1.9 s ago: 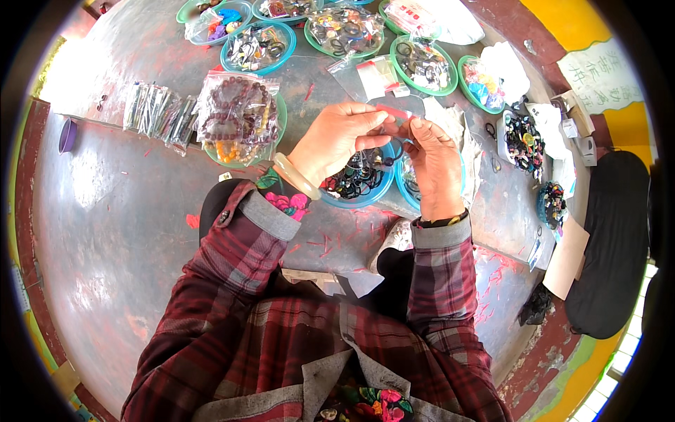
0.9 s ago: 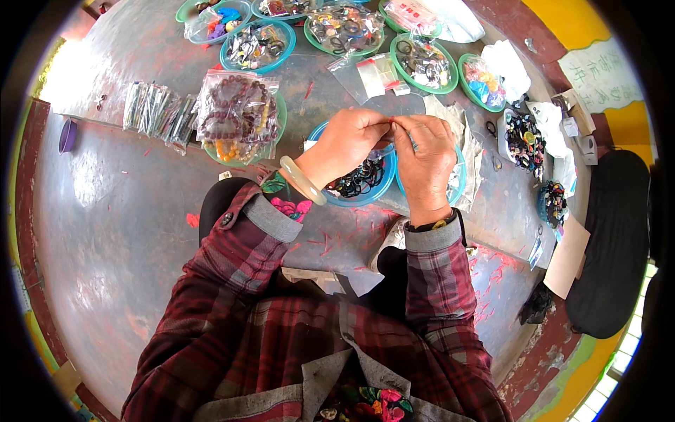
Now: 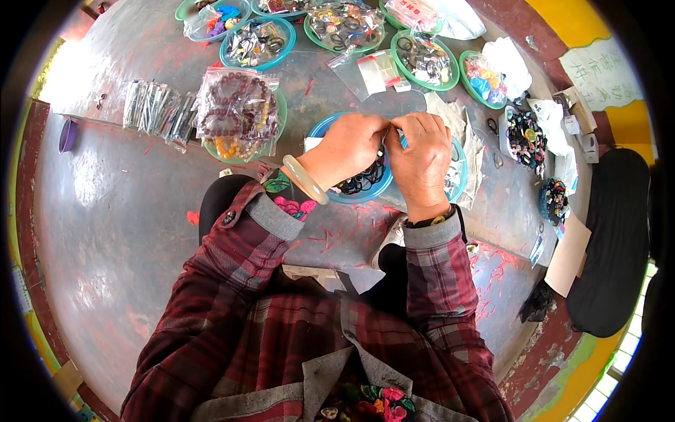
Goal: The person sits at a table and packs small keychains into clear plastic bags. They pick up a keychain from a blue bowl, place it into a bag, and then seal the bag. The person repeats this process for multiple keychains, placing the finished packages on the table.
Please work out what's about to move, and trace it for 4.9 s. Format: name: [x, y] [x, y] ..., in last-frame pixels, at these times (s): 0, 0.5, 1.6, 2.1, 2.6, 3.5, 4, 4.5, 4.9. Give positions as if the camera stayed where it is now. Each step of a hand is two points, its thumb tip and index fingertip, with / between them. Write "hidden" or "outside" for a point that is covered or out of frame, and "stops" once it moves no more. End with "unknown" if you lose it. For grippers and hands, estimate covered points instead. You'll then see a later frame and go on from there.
clear plastic bag with a dark looped keychain: [384, 140] [384, 141] [384, 141] [376, 146] [367, 151] [371, 157] stops
thin red peel-off strip: hidden hidden [405, 128] [476, 181] hidden hidden hidden hidden hidden

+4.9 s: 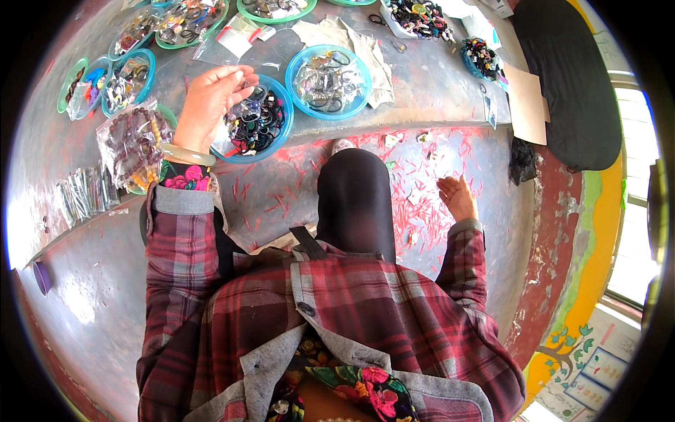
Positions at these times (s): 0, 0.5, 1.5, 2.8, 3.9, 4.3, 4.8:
clear plastic bag with a dark looped keychain: [244, 104] [248, 102] [235, 79] [244, 81] [243, 76] [243, 72] [247, 80]
left hand: [239, 72]/[251, 70] [239, 72]/[251, 70] [208, 66]/[224, 60] [215, 69]/[235, 65] [224, 63]/[235, 61] [219, 61]/[234, 61] [236, 75]/[233, 60]
right hand: [463, 177]/[449, 180] [440, 195]/[440, 195] [243, 59]/[244, 57] [259, 61]/[252, 57] [248, 56]/[244, 55] [257, 50]/[256, 46] [250, 68]/[248, 62]

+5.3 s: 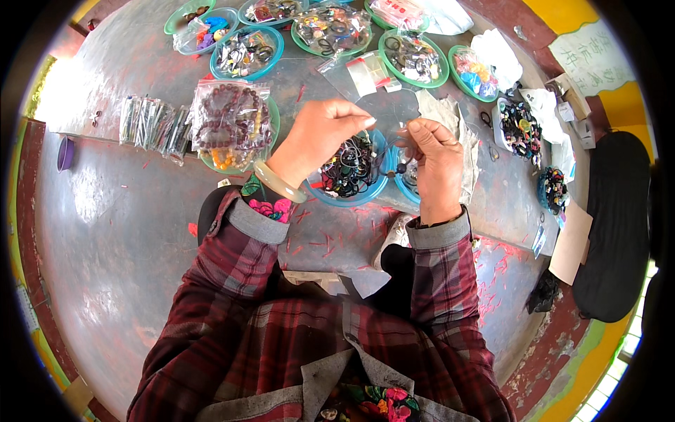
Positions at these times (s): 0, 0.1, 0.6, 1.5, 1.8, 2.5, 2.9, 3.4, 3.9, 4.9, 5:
clear plastic bag with a dark looped keychain: [401, 154] [405, 150] [409, 153] [384, 143] [374, 124] [364, 144] [366, 133] [371, 139] [381, 139] [391, 139] [392, 138]
left hand: [366, 124]/[367, 123] [367, 125]/[371, 114] [384, 147]/[401, 137] [375, 122]/[381, 130] [361, 108]/[371, 115] [364, 113]/[368, 116] [357, 102]/[365, 108] [366, 114]/[371, 123] [384, 133]/[386, 134] [379, 140]/[387, 141] [380, 142]/[387, 141]
right hand: [416, 124]/[411, 124] [423, 122]/[418, 123] [414, 126]/[406, 128] [403, 125]/[399, 123] [394, 127]/[390, 125] [381, 139]/[378, 141] [390, 133]/[386, 135] [397, 125]/[390, 126] [404, 123]/[398, 123] [413, 123]/[408, 123] [416, 123]/[410, 123]

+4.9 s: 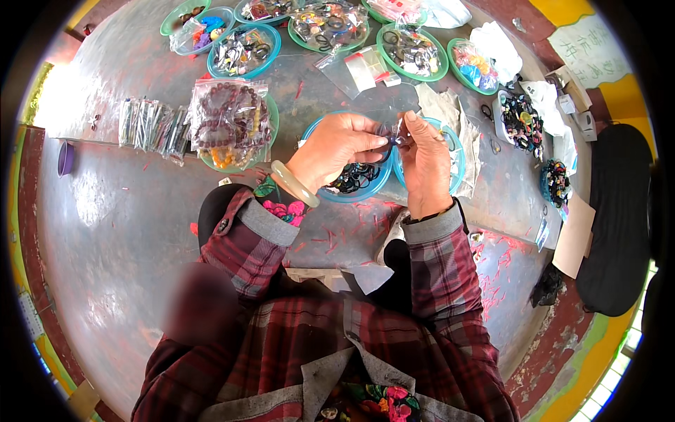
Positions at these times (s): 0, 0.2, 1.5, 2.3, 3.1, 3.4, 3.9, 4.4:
clear plastic bag with a dark looped keychain: [391, 133] [392, 132] [396, 130] [363, 133] [367, 117] [380, 113] [380, 114] [383, 120]
left hand: [379, 135]/[387, 136] [380, 136]/[387, 135] [383, 136]/[386, 138] [363, 105]/[371, 104] [351, 97]/[362, 99] [357, 105]/[364, 106] [361, 107]/[370, 110] [370, 113]/[374, 115]
right hand: [413, 117]/[409, 116] [416, 117]/[410, 117] [433, 111]/[422, 111] [383, 127]/[379, 128] [381, 128]/[378, 129] [385, 123]/[383, 125] [398, 117]/[391, 114] [401, 117]/[393, 114]

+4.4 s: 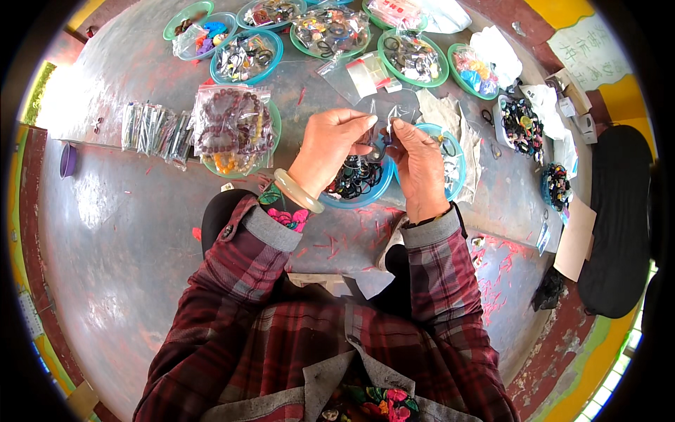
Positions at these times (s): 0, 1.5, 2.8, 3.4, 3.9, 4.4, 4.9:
right hand: [401, 123]/[394, 121] [404, 123]/[396, 123] [414, 118]/[399, 120] [430, 116]/[413, 115] [425, 117]/[412, 117] [423, 120]/[413, 120] [432, 129]/[423, 131]

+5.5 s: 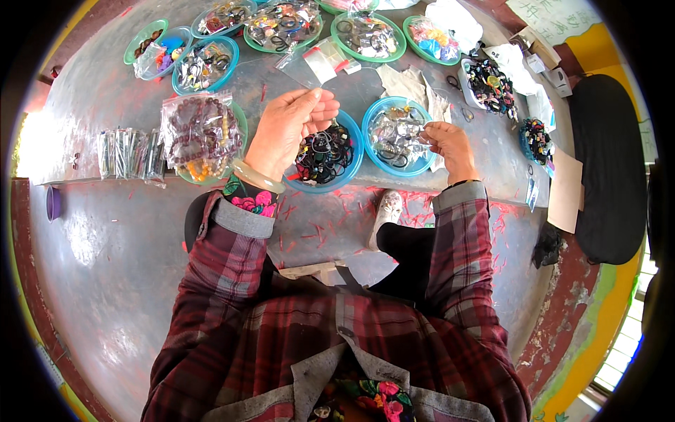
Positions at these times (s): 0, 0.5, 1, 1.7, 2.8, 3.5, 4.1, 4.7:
left hand: [316, 90]/[330, 97] [275, 72]/[293, 73] [178, 76]/[191, 68] [205, 76]/[221, 70] unknown
right hand: [429, 128]/[426, 127] [425, 125]/[423, 120] [319, 137]/[326, 146] [285, 174]/[296, 170] [293, 165]/[301, 169] [295, 167]/[302, 167] [287, 173]/[297, 173] [302, 158]/[306, 159]

